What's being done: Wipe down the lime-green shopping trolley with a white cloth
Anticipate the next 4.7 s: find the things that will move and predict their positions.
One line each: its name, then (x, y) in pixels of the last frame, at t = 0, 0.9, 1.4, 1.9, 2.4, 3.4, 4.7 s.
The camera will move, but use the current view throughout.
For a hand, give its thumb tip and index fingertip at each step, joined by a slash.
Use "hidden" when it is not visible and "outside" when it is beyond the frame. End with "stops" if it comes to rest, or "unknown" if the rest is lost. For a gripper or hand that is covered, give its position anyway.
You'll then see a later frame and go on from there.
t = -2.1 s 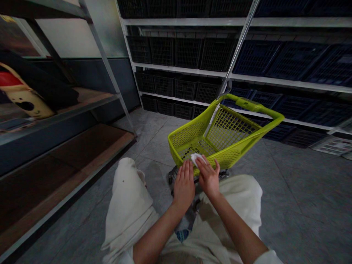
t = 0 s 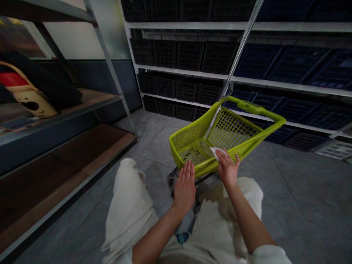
lime-green shopping trolley: (217, 141) (217, 141) (217, 141) (217, 142) (217, 142) (216, 142) (201, 144)
white cloth: (217, 153) (194, 160) (195, 161) (208, 156) (219, 152) (212, 155) (240, 139)
left hand: (191, 181)/(193, 164) (190, 180)/(193, 163) (192, 181)/(193, 163) (191, 180)/(193, 164) (191, 181)/(193, 164) (186, 178)/(190, 163) (214, 175)/(224, 163)
right hand: (220, 161)/(213, 151) (199, 174)/(190, 162) (200, 174)/(193, 161) (208, 168)/(205, 155) (219, 163)/(217, 150) (215, 170)/(208, 154) (245, 152)/(239, 138)

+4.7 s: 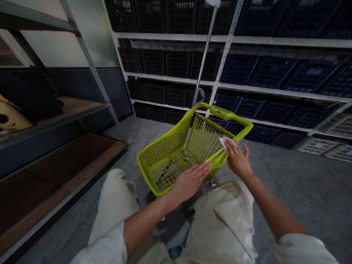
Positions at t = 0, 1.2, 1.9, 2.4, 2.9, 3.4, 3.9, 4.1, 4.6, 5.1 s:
white cloth: (225, 143) (232, 140) (214, 150) (218, 147) (229, 141) (232, 138) (230, 140) (209, 153) stops
left hand: (201, 181)/(210, 168) (200, 179)/(208, 166) (200, 179)/(207, 166) (200, 180)/(207, 166) (199, 180)/(207, 165) (200, 180)/(208, 166) (206, 184)/(208, 165) (211, 188)/(209, 165) (210, 185)/(208, 165) (207, 184)/(207, 164)
right hand: (230, 156)/(224, 142) (235, 151)/(230, 139) (218, 165)/(213, 150) (220, 160)/(216, 147) (229, 155)/(227, 139) (233, 153)/(230, 138) (234, 155)/(229, 139) (216, 169)/(209, 154) stops

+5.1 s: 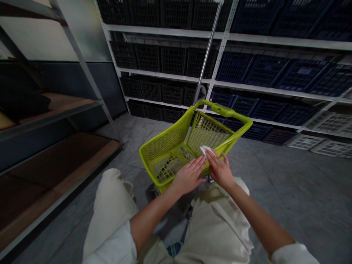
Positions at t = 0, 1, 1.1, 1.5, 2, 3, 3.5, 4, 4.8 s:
white cloth: (205, 150) (208, 141) (192, 147) (219, 137) (223, 135) (196, 147) (196, 147) (213, 140) (198, 148)
left hand: (206, 181)/(205, 161) (189, 167)/(191, 151) (190, 166)/(191, 151) (191, 167)/(193, 151) stops
right hand: (214, 164)/(206, 150) (210, 155)/(206, 140) (198, 162)/(192, 148) (220, 151)/(218, 137) (228, 147)/(222, 134) (203, 159)/(195, 150) (203, 158)/(196, 149) (219, 151)/(211, 142) (207, 157)/(197, 150)

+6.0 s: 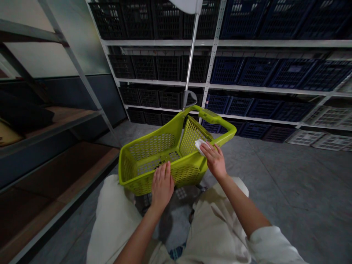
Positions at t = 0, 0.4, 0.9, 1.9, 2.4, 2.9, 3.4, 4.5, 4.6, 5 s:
lime-green shopping trolley: (172, 154) (165, 156) (167, 155) stops
white cloth: (200, 144) (198, 146) (200, 144) (202, 143) (201, 144) (201, 144) (200, 145) (218, 133) (223, 130) (220, 132)
left hand: (170, 176)/(170, 161) (195, 167)/(196, 149) stops
right hand: (208, 155)/(199, 146) (209, 154)/(198, 147) (210, 151)/(200, 145) (215, 152)/(201, 145) (213, 152)/(201, 145) (212, 151)/(200, 145) (211, 152)/(200, 145) (227, 142)/(215, 135) (229, 140)/(219, 132) (227, 142)/(216, 134)

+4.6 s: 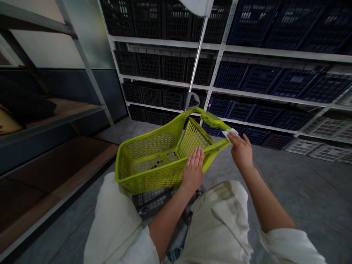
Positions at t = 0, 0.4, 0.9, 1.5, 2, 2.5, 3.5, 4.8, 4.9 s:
white cloth: (229, 133) (226, 135) (230, 134) (228, 135) (230, 134) (226, 137) (219, 139) (232, 135) (219, 140)
right hand: (234, 144)/(224, 135) (232, 146)/(221, 137) (235, 144)/(225, 135) (230, 146)/(222, 137) (230, 147)/(222, 137) (228, 148)/(219, 138) (221, 150)/(212, 142) (234, 146)/(226, 136) (221, 152)/(212, 142)

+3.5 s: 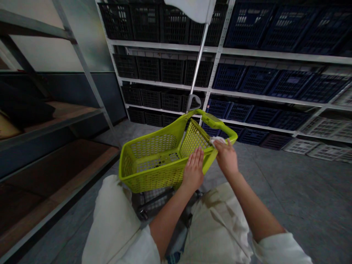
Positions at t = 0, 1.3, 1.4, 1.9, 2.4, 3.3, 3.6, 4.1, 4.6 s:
white cloth: (217, 141) (230, 136) (217, 142) (209, 147) (206, 147) (215, 143) (229, 137) (229, 138) (231, 135)
right hand: (219, 151)/(210, 143) (232, 148)/(224, 137) (220, 154)/(211, 144) (215, 156)/(205, 148) (211, 157)/(201, 150) (219, 154)/(210, 145) (233, 149)/(224, 140) (231, 151)/(223, 140) (241, 141)/(232, 136)

